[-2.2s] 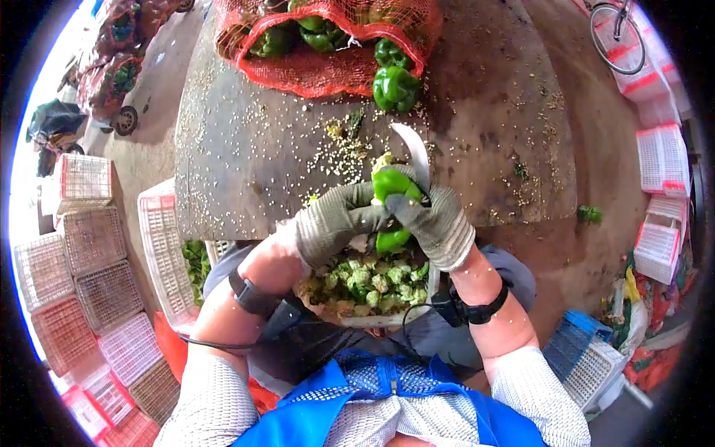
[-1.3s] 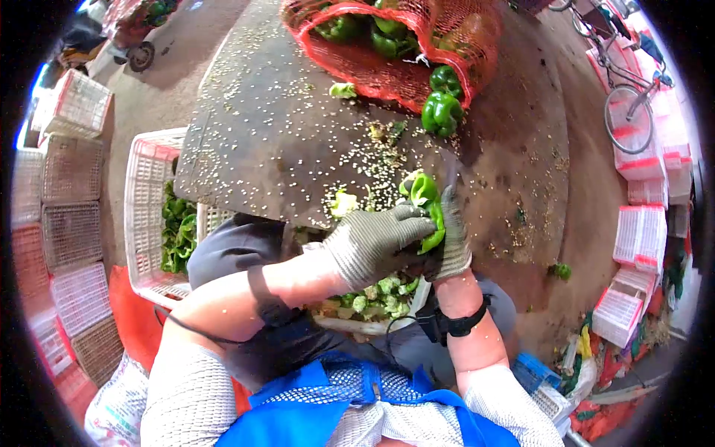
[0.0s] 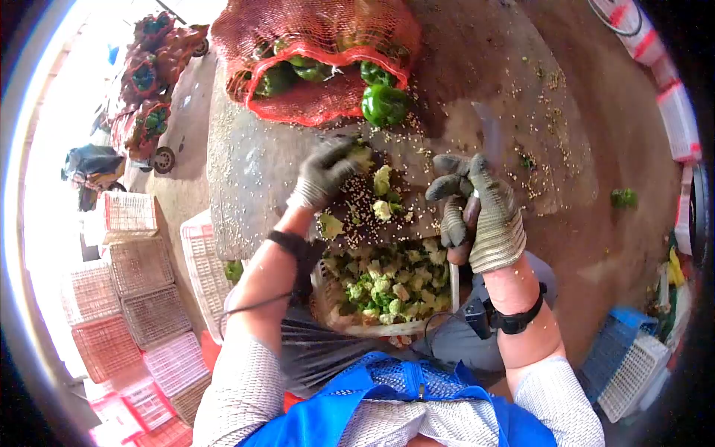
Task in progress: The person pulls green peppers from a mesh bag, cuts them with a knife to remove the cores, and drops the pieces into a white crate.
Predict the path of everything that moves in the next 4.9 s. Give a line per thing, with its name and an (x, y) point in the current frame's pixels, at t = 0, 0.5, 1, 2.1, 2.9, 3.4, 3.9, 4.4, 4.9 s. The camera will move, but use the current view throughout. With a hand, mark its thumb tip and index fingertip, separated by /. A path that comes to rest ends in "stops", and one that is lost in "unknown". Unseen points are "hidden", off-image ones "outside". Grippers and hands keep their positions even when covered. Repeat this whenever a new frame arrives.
curved knife: (480, 179) (512, 177) (473, 160) (360, 209) (388, 197) (390, 214) (373, 191) (375, 186) (379, 184)
green bell pepper: (384, 105) (384, 105) (417, 135) (334, 174) (371, 216) (375, 252) (357, 213) (365, 206) (368, 204)
left hand: (357, 163)/(352, 145) (394, 169)/(377, 136) (415, 149)/(423, 125) (317, 184)/(292, 156) (378, 248)/(360, 192) (338, 282)/(359, 246) (333, 207)/(341, 188) (348, 204)/(348, 194) (342, 186)/(354, 184)
right hand: (479, 157)/(440, 166) (504, 172)/(466, 177) (447, 179)/(432, 175) (340, 223)/(343, 210) (348, 245)/(365, 175) (357, 280)/(369, 233) (344, 220)/(353, 195) (352, 224)/(352, 163) (349, 216)/(361, 178)

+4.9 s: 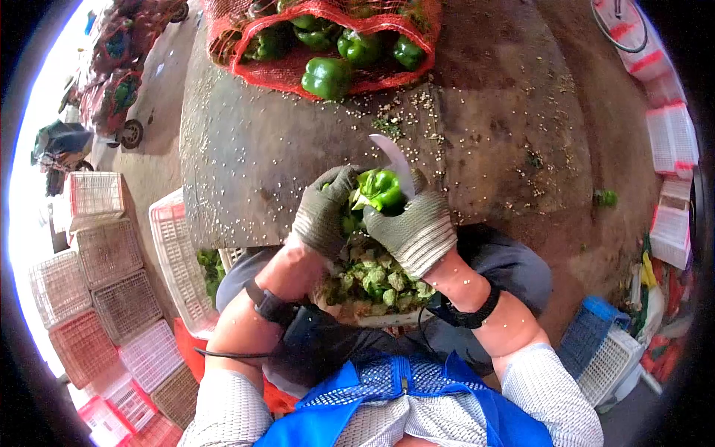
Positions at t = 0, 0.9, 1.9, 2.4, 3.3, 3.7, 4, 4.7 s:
curved knife: (402, 173) hidden (417, 207) (387, 204) (365, 217) (385, 214) (382, 213) hidden
green bell pepper: (378, 192) (372, 185) (376, 228) (386, 217) (357, 218) (372, 227) (370, 230) (380, 211)
left hand: (355, 172)/(365, 169) (308, 163)/(327, 162) (303, 262)/(305, 244) (399, 233)/(397, 225) (372, 241)/(374, 224) (370, 246)/(383, 222) (372, 259)/(382, 224) (357, 267)/(346, 199)
right hand: (367, 209)/(380, 164) (394, 176)/(391, 174) (360, 248)/(370, 196) (378, 242)/(391, 193) (352, 244)/(362, 200) (360, 255)/(373, 205) (358, 253)/(368, 206) (375, 217)/(369, 195)

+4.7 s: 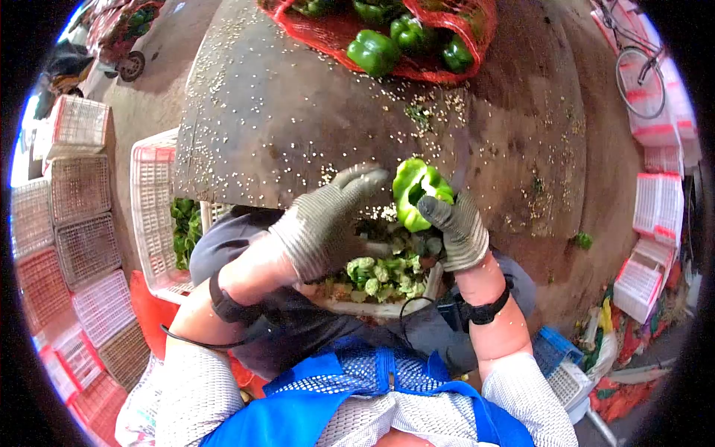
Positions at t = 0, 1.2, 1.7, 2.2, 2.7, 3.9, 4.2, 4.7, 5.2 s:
curved knife: hidden (499, 196) (460, 182) (429, 184) (367, 163) (446, 173) (484, 186) hidden hidden
green bell pepper: (373, 53) (373, 53) (386, 68) (408, 168) (357, 105) (404, 180) (416, 182) (443, 198) (418, 210)
left hand: (376, 246)/(383, 174) (384, 93)/(414, 38) (403, 90)/(401, 47) (446, 226)/(417, 117) (327, 62)/(356, 63) (387, 128)/(395, 137) (342, 87)/(400, 115) (107, 140)/(145, 126) (376, 288)/(380, 235)
right hand: (422, 197)/(406, 176) (465, 218)/(453, 197) (435, 199)/(434, 179) (411, 212)/(417, 165) (368, 186)/(364, 172) (409, 207)/(432, 141) (444, 203)/(427, 172) (467, 213)/(436, 211) (458, 221)/(411, 194)

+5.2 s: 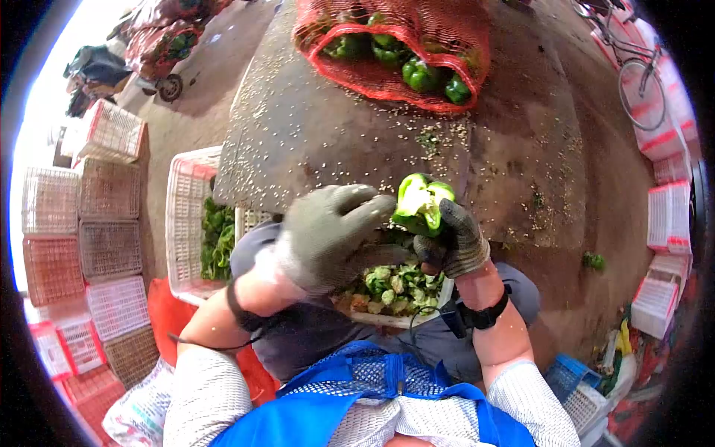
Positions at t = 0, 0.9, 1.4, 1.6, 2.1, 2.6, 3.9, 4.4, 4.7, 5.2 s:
curved knife: hidden hidden (434, 198) (436, 190) (454, 192) (442, 196) (475, 209) (500, 186) (411, 161) (448, 176)
green bell pepper: (422, 205) (434, 192) (411, 223) (416, 211) (439, 208) (424, 231) (193, 242) hidden hidden hidden
green bell pepper: (421, 75) (421, 75) (421, 75) (421, 75) (421, 75) (421, 75) (421, 75) (421, 75) (415, 88) (401, 118)
left hand: (387, 252)/(390, 206) (388, 141)/(393, 152) (404, 237)/(411, 226) (416, 238)/(421, 216) (433, 234)/(438, 215) (420, 269)/(428, 264) (207, 264)/(172, 233) (404, 92)/(389, 78) (430, 83)/(423, 70) (380, 160)/(380, 143)
right hand: (450, 204)/(417, 192) (458, 183)/(419, 181) (410, 206)/(401, 212) (411, 205)/(406, 198) (418, 226)/(431, 175) (423, 219)/(406, 210) (460, 224)/(422, 209) (477, 202)/(470, 170) (409, 196)/(410, 184) (446, 204)/(444, 190)

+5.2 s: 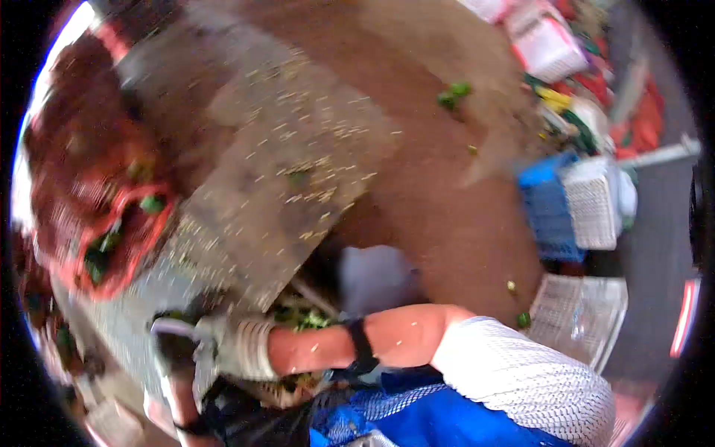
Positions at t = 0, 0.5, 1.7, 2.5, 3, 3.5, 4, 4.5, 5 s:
curved knife: (182, 329) (204, 324) (190, 349) (161, 360) (143, 367) (161, 331) (152, 319) (163, 323) (173, 327)
green bell pepper: (144, 290) (163, 353) (128, 373) (159, 433) (153, 391) (153, 357) (163, 362) (175, 368) (176, 358)
left hand: (182, 315)/(171, 301) (163, 354)/(145, 334) (116, 370)/(122, 348) (138, 428)/(147, 408) (142, 394)/(149, 370) (138, 350)/(146, 333) (119, 350)/(139, 330) (167, 443)/(169, 437) (191, 376)/(178, 356)
right hand: (204, 349)/(195, 335) (209, 351)/(203, 335) (183, 363)/(164, 335) (170, 401)/(128, 364) (176, 401)/(134, 354) (174, 367)/(144, 327) (163, 365)/(150, 336) (168, 365)/(163, 334) (191, 366)/(152, 315)

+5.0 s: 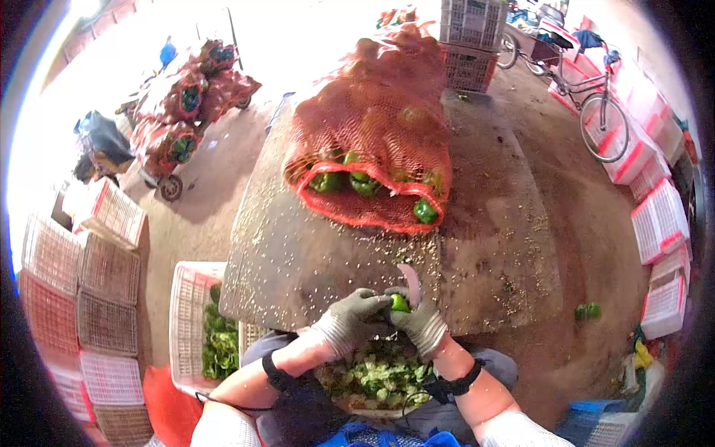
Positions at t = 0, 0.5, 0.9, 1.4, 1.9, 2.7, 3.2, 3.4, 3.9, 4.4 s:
curved knife: (413, 288) (417, 286) (399, 306) (403, 269) (410, 301) (430, 288) (395, 319) (391, 330) (442, 306) (449, 287)
green bell pepper: (398, 304) (404, 301) (390, 321) (386, 288) (397, 321) (411, 310) (371, 343) (244, 355) hidden hidden
left hand: (387, 321)/(388, 303) (395, 321)/(393, 296) (392, 347)/(398, 335) (389, 301)/(394, 286) (396, 352)/(404, 340) (371, 389)/(386, 381) (363, 364)/(361, 350) (260, 375)/(240, 360) (388, 393)/(398, 378) (366, 193)/(371, 192)
right hand: (389, 317)/(399, 267) (387, 311)/(404, 274) (373, 324)/(390, 287) (375, 297)/(386, 253) (383, 332)/(393, 289) (414, 299)/(403, 300) (380, 350)/(368, 321) (375, 354)/(361, 332) (415, 327)/(425, 287) (427, 303)/(421, 299)

